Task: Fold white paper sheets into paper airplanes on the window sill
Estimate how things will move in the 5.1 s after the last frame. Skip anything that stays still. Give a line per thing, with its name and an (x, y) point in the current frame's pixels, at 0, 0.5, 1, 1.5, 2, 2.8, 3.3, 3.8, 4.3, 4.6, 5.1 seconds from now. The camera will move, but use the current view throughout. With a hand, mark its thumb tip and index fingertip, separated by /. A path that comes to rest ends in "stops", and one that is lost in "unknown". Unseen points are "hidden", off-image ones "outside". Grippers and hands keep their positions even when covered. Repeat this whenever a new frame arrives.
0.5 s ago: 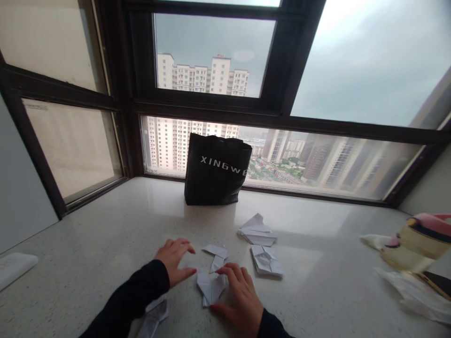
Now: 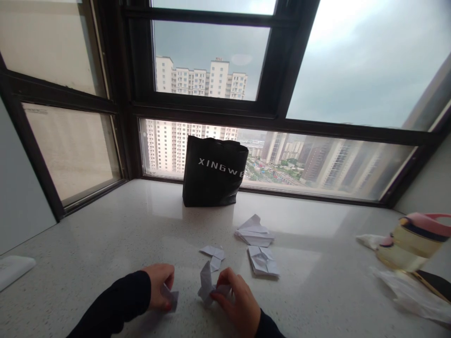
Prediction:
white origami butterfly: (207, 284) (216, 273) (226, 260) (223, 260) (223, 263) (200, 240) (201, 241) (200, 240) (217, 255) (221, 257) (223, 260)
white origami butterfly: (168, 299) (201, 253) (210, 257) (216, 264) (219, 266) (197, 241) (199, 242) (198, 241) (215, 256) (219, 259) (222, 262)
white origami butterfly: (214, 255) (214, 255) (214, 255) (214, 255) (214, 255) (214, 272) (214, 273) (228, 262) stops
left hand: (170, 301)/(170, 292) (201, 246)/(197, 239) (210, 255)/(204, 244) (214, 267)/(215, 257) (215, 266)/(216, 260) (194, 242)/(191, 239) (195, 243)/(193, 239) (195, 245)/(193, 241) (213, 260)/(211, 258) (215, 266)/(215, 262) (218, 269)/(218, 264)
right hand: (217, 296)/(218, 288) (223, 277)/(224, 259) (229, 273)/(239, 248) (226, 272)/(236, 246) (226, 273)/(236, 245) (217, 280)/(212, 273) (227, 294)/(209, 267) (226, 263)/(229, 270) (224, 266)/(233, 254) (221, 268)/(230, 257) (220, 269)/(230, 256)

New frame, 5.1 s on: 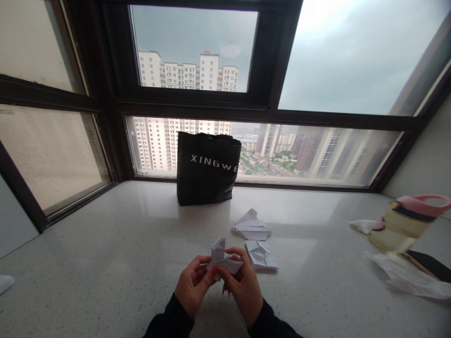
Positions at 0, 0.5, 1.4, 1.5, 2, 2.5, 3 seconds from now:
white origami butterfly: (220, 260) (217, 256) (215, 271) (223, 281) (272, 292) (271, 293) (268, 293)
white origami butterfly: (219, 261) (217, 257) (215, 271) (223, 282) (272, 293) (271, 294) (268, 294)
white origami butterfly: (223, 261) (218, 257) (216, 272) (224, 282) (272, 292) (271, 292) (267, 293)
left hand: (215, 269)/(215, 263) (210, 261)/(210, 258) (215, 278)/(212, 275) (220, 282)/(217, 275) (217, 273)/(219, 274) (217, 275)/(219, 275) (215, 269)/(218, 274)
right hand: (218, 268)/(227, 253) (217, 266)/(222, 263) (221, 278)/(220, 279) (229, 290)/(228, 290) (282, 302)/(284, 308) (281, 302)/(291, 305) (261, 280)/(273, 286)

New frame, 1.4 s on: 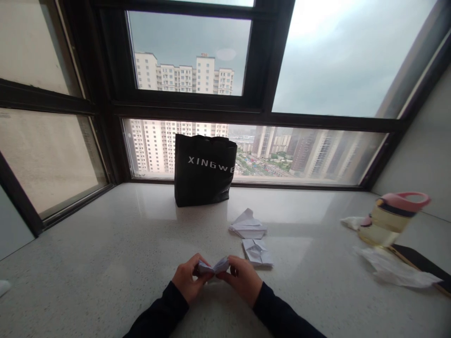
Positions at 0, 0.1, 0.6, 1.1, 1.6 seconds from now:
white origami butterfly: (213, 269) (220, 279) (268, 288) (267, 289) (263, 288)
white origami butterfly: (213, 269) (220, 280) (268, 289) (267, 290) (263, 289)
white origami butterfly: (214, 269) (221, 279) (268, 287) (267, 288) (263, 287)
right hand: (219, 276)/(218, 277) (227, 287)/(225, 287) (277, 297)/(279, 302) (276, 297)/(286, 299) (257, 276)/(268, 281)

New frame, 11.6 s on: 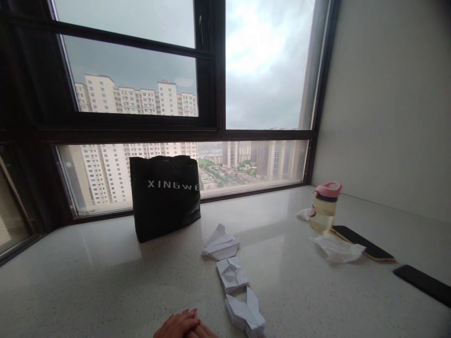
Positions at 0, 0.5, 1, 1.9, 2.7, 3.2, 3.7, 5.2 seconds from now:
stack of white paper airplanes: (221, 245) (221, 245) (221, 245) (184, 283) (171, 275) (172, 274) (170, 278) hidden
stack of square white origami pieces: (233, 275) (233, 275) (233, 275) (203, 289) (188, 276) (188, 282) (199, 285) hidden

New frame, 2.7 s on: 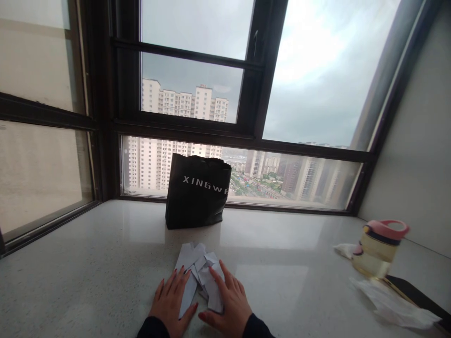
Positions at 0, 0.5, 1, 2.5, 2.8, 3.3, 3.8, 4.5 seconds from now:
stack of square white origami pieces: (206, 272) (207, 277) (218, 285) hidden hidden hidden hidden hidden
left hand: (189, 301)/(189, 272) (185, 300)/(196, 280) (174, 280)/(177, 263) (182, 308)/(192, 283) (190, 295)/(191, 274) (185, 288)/(188, 273) (183, 286)/(183, 268) (199, 316)/(208, 307)
right hand: (203, 320)/(210, 271) (218, 303)/(210, 273) (228, 274)/(221, 269) (205, 325)/(205, 285) (219, 295)/(212, 275) (223, 284)/(215, 283) (227, 278)/(226, 304) (224, 282)/(217, 279)

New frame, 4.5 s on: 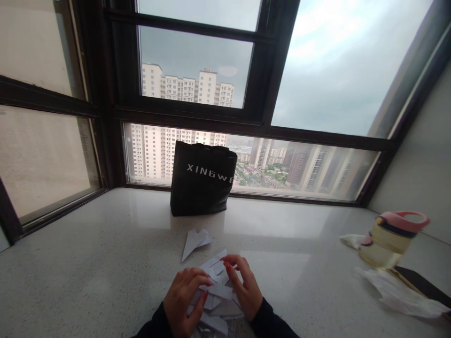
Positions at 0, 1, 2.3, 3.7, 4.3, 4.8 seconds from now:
left hand: (205, 297)/(213, 289) (210, 310)/(217, 283) (190, 278)/(194, 264) (192, 281)/(197, 264) (194, 281)/(199, 267) (195, 278)/(196, 259)
right hand: (228, 267)/(222, 264) (206, 253)/(197, 237) (214, 326)/(203, 288) (232, 270)/(237, 249) (234, 267)/(242, 246) (248, 273)/(252, 250)

